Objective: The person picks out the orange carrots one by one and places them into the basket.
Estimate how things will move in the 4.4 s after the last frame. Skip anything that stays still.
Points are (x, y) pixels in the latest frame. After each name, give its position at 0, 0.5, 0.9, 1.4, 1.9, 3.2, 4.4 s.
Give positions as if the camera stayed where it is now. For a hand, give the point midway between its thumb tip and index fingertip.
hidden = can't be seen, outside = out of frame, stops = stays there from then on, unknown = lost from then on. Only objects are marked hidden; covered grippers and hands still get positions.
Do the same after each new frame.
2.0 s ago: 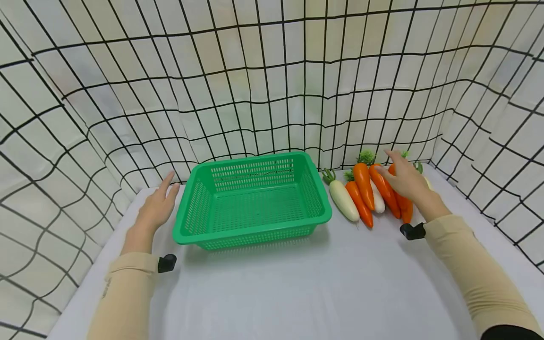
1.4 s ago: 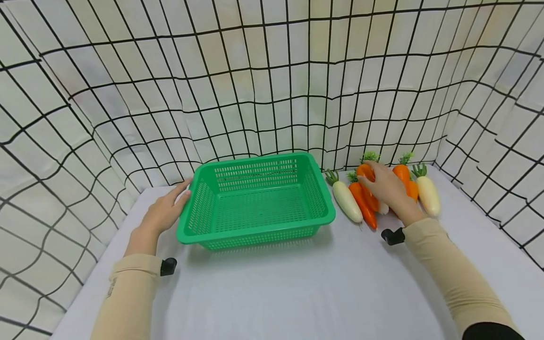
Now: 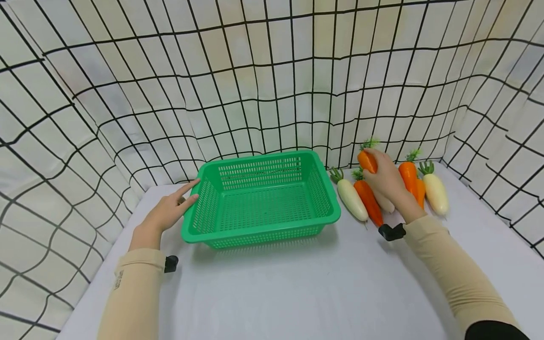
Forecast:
orange carrot: (374, 171) (352, 155) (325, 153) (293, 162) (276, 168) (269, 203) (264, 205)
right hand: (353, 159) (332, 144) (308, 138) (276, 142) (259, 151) (256, 190) (267, 172)

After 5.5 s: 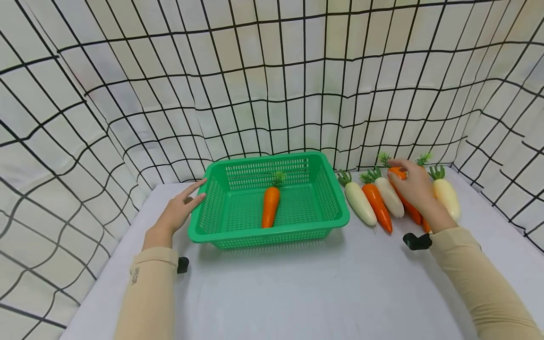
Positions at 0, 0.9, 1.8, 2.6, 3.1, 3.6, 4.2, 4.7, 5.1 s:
orange carrot: (405, 192) (403, 191) (394, 174) (334, 161) (305, 167) (296, 185) (294, 203) (291, 206) (296, 206)
right hand: (377, 167) (381, 174) (370, 153) (313, 144) (286, 149) (279, 167) (281, 189) (280, 196) (284, 184)

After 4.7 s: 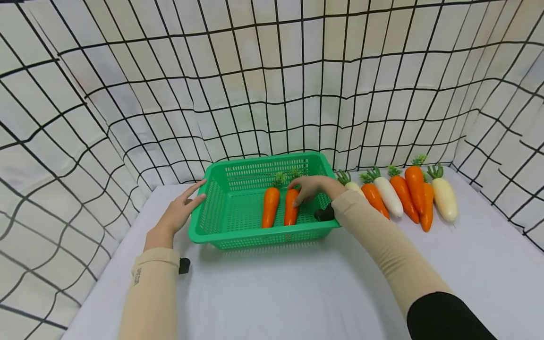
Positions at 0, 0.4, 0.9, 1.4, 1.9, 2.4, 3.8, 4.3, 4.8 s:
orange carrot: (416, 189) (416, 189) (416, 189) (416, 189) (416, 189) (416, 190) (392, 160) (356, 155) (322, 156)
right hand: (280, 196) (284, 185) (314, 166) (377, 156) (405, 172) (402, 172) (380, 138) (344, 132) (306, 134)

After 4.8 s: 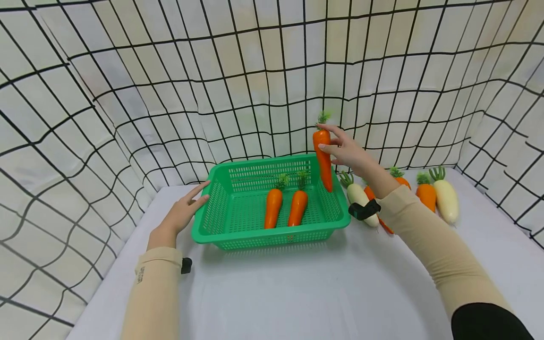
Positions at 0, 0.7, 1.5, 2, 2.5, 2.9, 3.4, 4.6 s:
orange carrot: (324, 158) (290, 177) (288, 196) (294, 204) stops
right hand: (308, 136) (275, 157) (274, 178) (277, 190) (278, 192) (276, 187) (291, 169) (357, 189)

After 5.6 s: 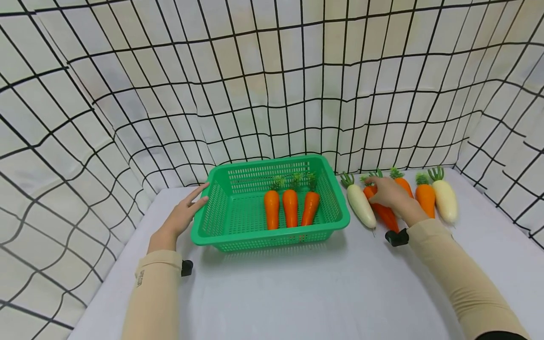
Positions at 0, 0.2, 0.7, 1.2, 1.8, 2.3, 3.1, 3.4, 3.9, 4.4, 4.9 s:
orange carrot: (381, 207) (381, 207) (382, 203) (382, 201) (375, 181) (349, 169) (302, 166) (293, 169) (285, 174) (280, 186) (282, 196)
right hand: (356, 191) (356, 192) (356, 187) (358, 182) (349, 162) (324, 151) (284, 144) (277, 146) (270, 151) (263, 169) (266, 181)

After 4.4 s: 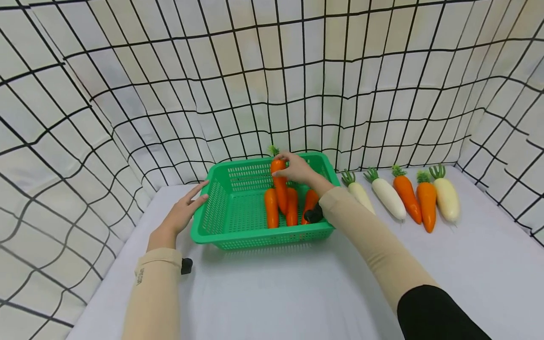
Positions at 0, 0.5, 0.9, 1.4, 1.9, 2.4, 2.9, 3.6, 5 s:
orange carrot: (280, 184) (282, 194) (283, 203) stops
right hand: (263, 167) (266, 179) (269, 191) (270, 193) (269, 192) (276, 179) (306, 173) (370, 176) (386, 183)

